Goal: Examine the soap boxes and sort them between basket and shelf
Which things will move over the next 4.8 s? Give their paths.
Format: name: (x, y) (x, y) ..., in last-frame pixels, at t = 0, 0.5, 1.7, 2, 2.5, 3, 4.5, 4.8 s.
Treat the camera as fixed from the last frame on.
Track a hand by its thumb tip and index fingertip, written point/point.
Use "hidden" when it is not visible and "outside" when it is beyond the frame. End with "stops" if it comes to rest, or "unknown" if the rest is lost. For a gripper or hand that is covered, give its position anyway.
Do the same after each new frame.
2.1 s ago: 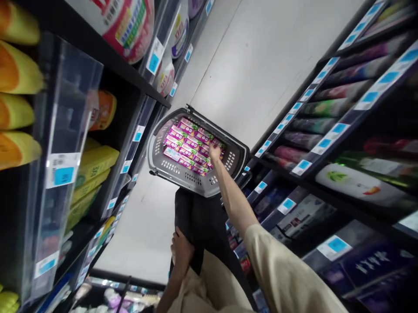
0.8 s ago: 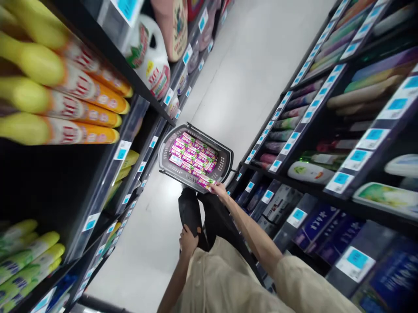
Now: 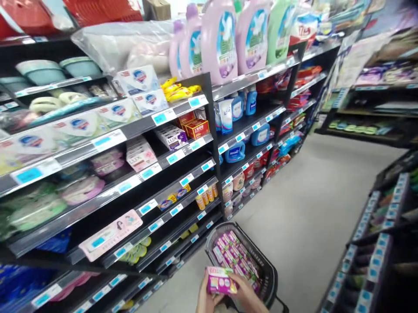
magenta soap box: (221, 281) outside outside outside outside outside outside outside
left hand: (208, 271)/(214, 273) (218, 301)/(220, 304) outside/(196, 309) outside outside outside outside outside

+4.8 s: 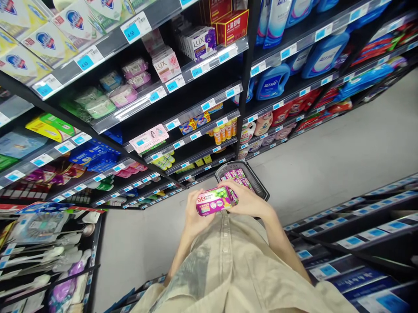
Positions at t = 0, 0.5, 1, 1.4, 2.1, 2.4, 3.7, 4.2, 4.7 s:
magenta soap box: (214, 201) (214, 199) (220, 191) (221, 186) (211, 143) (196, 105) hidden hidden hidden
left hand: (213, 208)/(203, 190) (216, 207)/(204, 186) (211, 190)/(209, 177) (212, 184)/(210, 177) (208, 141)/(205, 136) (193, 106)/(188, 105) unknown
right hand: (227, 206)/(218, 189) (226, 206)/(218, 189) (230, 199)/(232, 185) (228, 193)/(237, 184) (249, 179)/(245, 177) (254, 179)/(249, 178) (249, 178)/(245, 179) (246, 169)/(241, 172) (244, 190)/(244, 190)

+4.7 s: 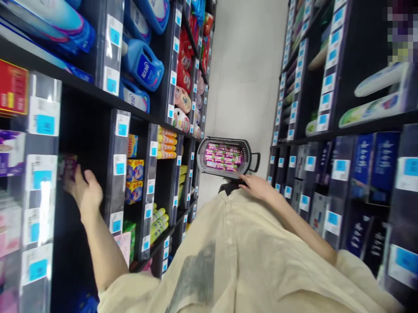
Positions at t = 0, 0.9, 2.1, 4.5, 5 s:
magenta soap box: hidden hidden (214, 148) hidden (218, 206)
right hand: (239, 184)/(238, 181) (247, 185)/(245, 179) (215, 154)/(214, 146) unknown

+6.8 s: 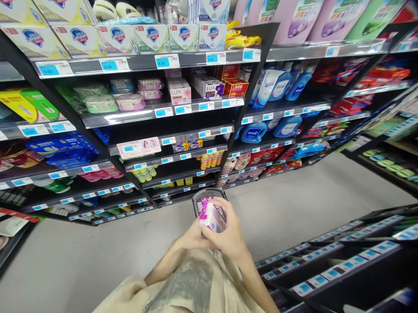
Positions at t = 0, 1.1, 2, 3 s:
left hand: (218, 251)/(221, 219) (202, 246)/(199, 204) (198, 243)/(198, 200) (200, 241)/(197, 200)
right hand: (202, 224)/(212, 200) (222, 240)/(244, 200) (221, 236)/(236, 202) (221, 231)/(239, 201)

